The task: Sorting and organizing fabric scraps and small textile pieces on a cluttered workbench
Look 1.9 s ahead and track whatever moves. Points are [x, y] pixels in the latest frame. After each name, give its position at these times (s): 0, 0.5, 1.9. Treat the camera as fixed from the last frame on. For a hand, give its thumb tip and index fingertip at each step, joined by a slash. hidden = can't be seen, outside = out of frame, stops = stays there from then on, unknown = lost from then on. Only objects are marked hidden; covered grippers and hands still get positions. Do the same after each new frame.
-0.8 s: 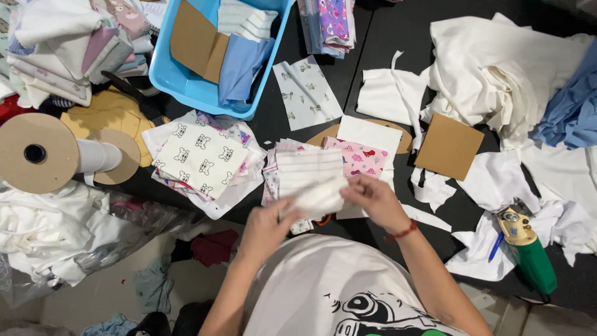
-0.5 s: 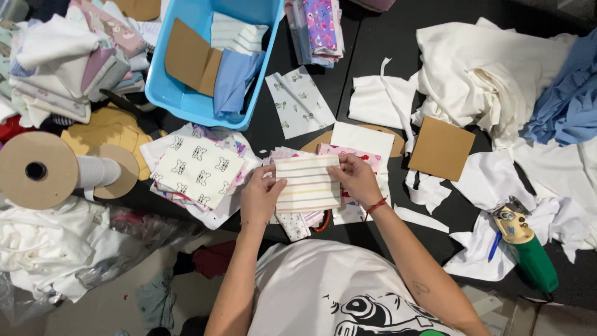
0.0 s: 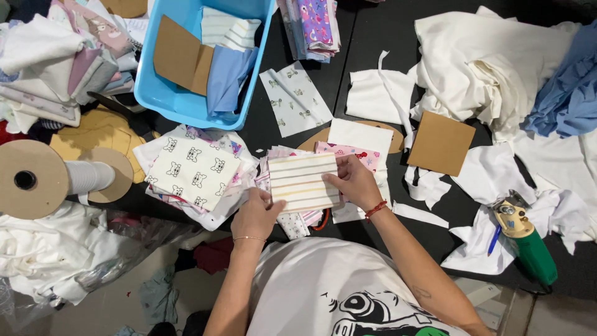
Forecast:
cream striped fabric: [303, 182] [305, 182] [310, 102]
left hand: [285, 204]/[268, 201] [285, 212]/[276, 221] [299, 184]/[292, 190]
right hand: [324, 179]/[335, 166] [332, 188]/[342, 168] [376, 205]/[370, 201]

